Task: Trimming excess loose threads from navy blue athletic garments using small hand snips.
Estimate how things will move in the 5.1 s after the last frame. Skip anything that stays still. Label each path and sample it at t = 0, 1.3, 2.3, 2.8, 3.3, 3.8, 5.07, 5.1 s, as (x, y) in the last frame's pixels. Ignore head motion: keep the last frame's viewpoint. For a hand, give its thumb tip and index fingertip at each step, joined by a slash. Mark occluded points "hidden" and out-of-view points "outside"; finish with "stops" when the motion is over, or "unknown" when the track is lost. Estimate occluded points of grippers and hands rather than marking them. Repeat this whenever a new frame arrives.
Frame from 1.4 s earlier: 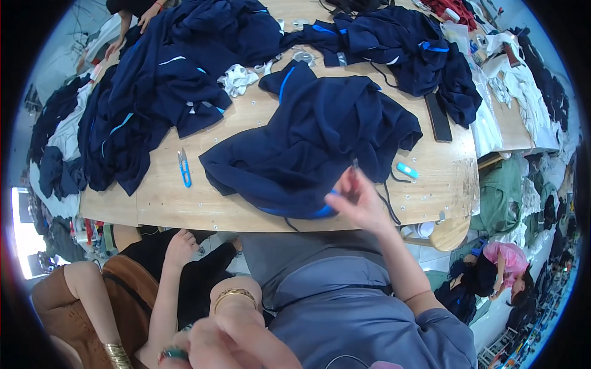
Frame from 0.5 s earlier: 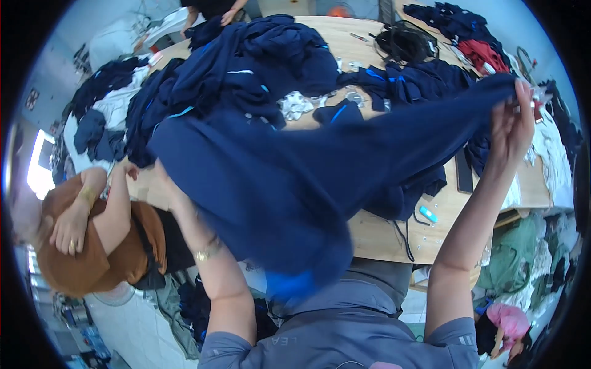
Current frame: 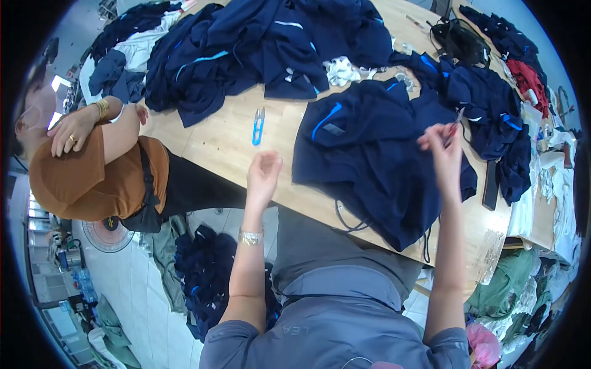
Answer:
red-handled thread snips: (454, 127) (410, 178) (407, 179) (406, 178) (405, 178) (406, 179) (376, 164) (371, 162)
left hand: (279, 159)/(274, 153) (347, 209)/(345, 209) (323, 190)/(315, 183) (356, 201)/(353, 196) (333, 183)/(326, 184) (354, 186)/(347, 187) (332, 136)/(341, 144) (333, 138)/(342, 144)
right hand: (429, 129)/(441, 133) (389, 185)/(401, 183) (389, 184)/(400, 184) (388, 182)/(398, 184) (386, 182)/(398, 185) (388, 183)/(399, 185) (363, 178)/(382, 166) (357, 177)/(375, 161)

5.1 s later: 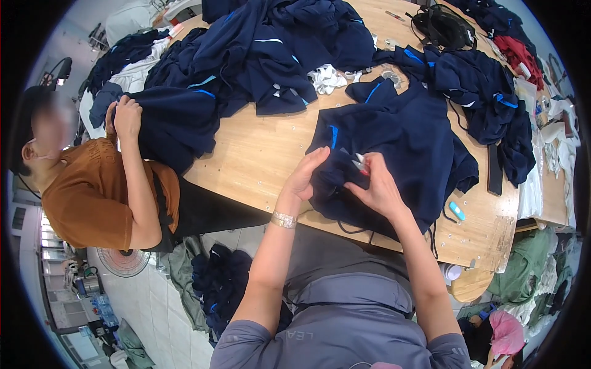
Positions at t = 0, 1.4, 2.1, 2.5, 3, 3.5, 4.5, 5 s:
red-handled thread snips: (362, 166) (390, 164) (375, 189) (380, 185) (370, 196) (379, 183) (375, 189) (374, 188)
left hand: (322, 148)/(332, 152) (355, 188)/(347, 174) (356, 187)/(349, 173) (360, 193)/(353, 178) (359, 200)/(353, 180) (356, 189)/(351, 178) (358, 192)/(353, 180) (361, 195)/(357, 181)
right hand: (351, 182)/(366, 164) (363, 179)/(381, 174) (367, 198)/(386, 198) (371, 194)/(387, 193) (366, 191)/(364, 182) (372, 190)/(385, 191) (369, 198)/(388, 193) (368, 199)/(387, 195)

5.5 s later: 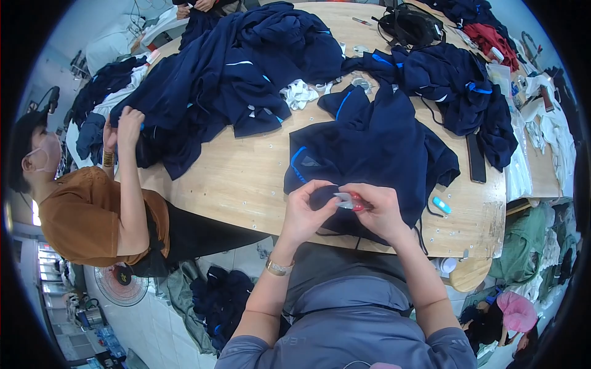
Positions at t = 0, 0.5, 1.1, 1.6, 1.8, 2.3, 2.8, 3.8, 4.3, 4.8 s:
red-handled thread snips: (353, 202) (370, 185) (358, 194) (356, 194) (358, 195) (375, 175) (359, 192) (415, 187) (425, 191) (425, 191)
navy athletic garment with blue stripe and gray patch: (357, 170) (357, 169) (358, 169) (357, 168) (358, 169) (356, 174) (353, 170) (356, 182) (354, 179) (366, 170)
left hand: (337, 200)/(334, 188) (333, 195)/(330, 185) (336, 197)/(333, 186) (337, 197)/(334, 186) (337, 197)/(334, 186) (337, 195)/(334, 187) (339, 192)/(335, 182) (301, 165)/(288, 157) (372, 230)/(378, 242) (340, 208)/(359, 191)
right hand: (351, 200)/(346, 189) (366, 191)/(368, 196) (352, 204)/(371, 200) (351, 205)/(370, 198) (352, 206)/(371, 199) (369, 183)/(380, 185) (354, 202)/(370, 197) (398, 188)/(412, 194) (393, 201)/(409, 197) (412, 190)/(408, 177)

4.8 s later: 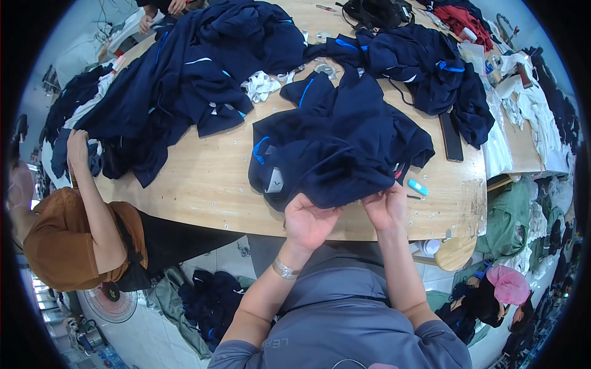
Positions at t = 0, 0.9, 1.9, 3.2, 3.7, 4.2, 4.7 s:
red-handled thread snips: (398, 173) (386, 172) (390, 156) (428, 116) (485, 119) (383, 91) (393, 96)
navy athletic garment with blue stripe and gray patch: (332, 157) (338, 152) (336, 149) (321, 169) (337, 166) (307, 163) (311, 161)
left hand: (308, 199)/(327, 180) (245, 159)/(243, 156) (307, 186)/(312, 159) (290, 217)/(275, 218) (327, 208)/(323, 201) (224, 156)/(217, 149) (284, 162)/(267, 155)
right hand: (384, 174)/(379, 161) (358, 185)/(372, 175) (389, 164)/(404, 157) (406, 126)/(418, 113) (434, 118)/(463, 113) (377, 106)/(384, 93) (374, 111)/(388, 100)

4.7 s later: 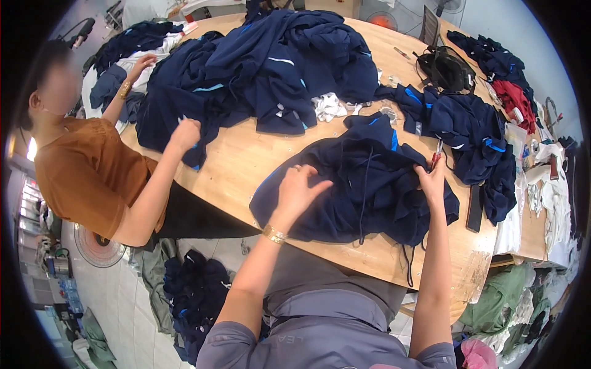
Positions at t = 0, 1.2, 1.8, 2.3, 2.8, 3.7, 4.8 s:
red-handled thread snips: (436, 157) (363, 176) (337, 200) (361, 183) (368, 193) (400, 211) (404, 248)
navy athletic garment with blue stripe and gray patch: (349, 192) (351, 190) (355, 190) (350, 193) (344, 195) (342, 201) (256, 201)
left hand: (327, 185)/(313, 173) (314, 195)/(314, 190) (315, 196)/(312, 193) (328, 210)/(329, 209) (277, 202)/(265, 194) (290, 220)/(284, 208) (330, 137)/(308, 107)
right hand: (416, 165)/(431, 159) (338, 186)/(350, 188) (332, 205)/(344, 211) (356, 187)/(354, 198) (349, 197)/(360, 201) (383, 207)/(392, 215) (375, 244)/(387, 242)

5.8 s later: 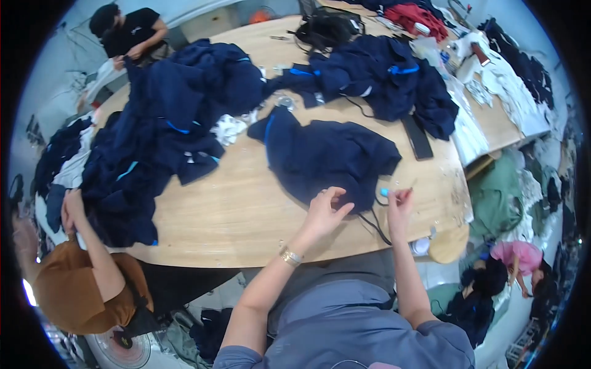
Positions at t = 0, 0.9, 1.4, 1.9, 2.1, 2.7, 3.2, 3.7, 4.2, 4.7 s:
red-handled thread snips: (406, 194) (347, 224) (415, 180) (324, 201) (326, 199) (328, 222) (319, 217) (315, 209) (313, 210) (324, 200)
navy athletic garment with drawstring: (331, 161) (287, 190) (284, 195) (279, 185) (282, 181) (288, 181) stops
small turquoise lighter: (385, 193) (385, 193) (413, 175) (408, 183) stops
left hand: (352, 208)/(342, 191) (212, 215)/(204, 210) (218, 239)/(219, 239) (251, 215)/(262, 212) (268, 216)/(283, 207) (278, 207)/(290, 204) (282, 208)/(290, 203) (270, 208)/(284, 201) stops
right hand: (390, 191)/(399, 194) (340, 237)/(347, 229) (406, 185)/(413, 184) (301, 213)/(313, 210) (301, 208)/(318, 208) (309, 245)/(324, 233) (302, 229)/(316, 226) (306, 216)/(323, 215) (307, 218)/(325, 214) (310, 211)/(323, 210)

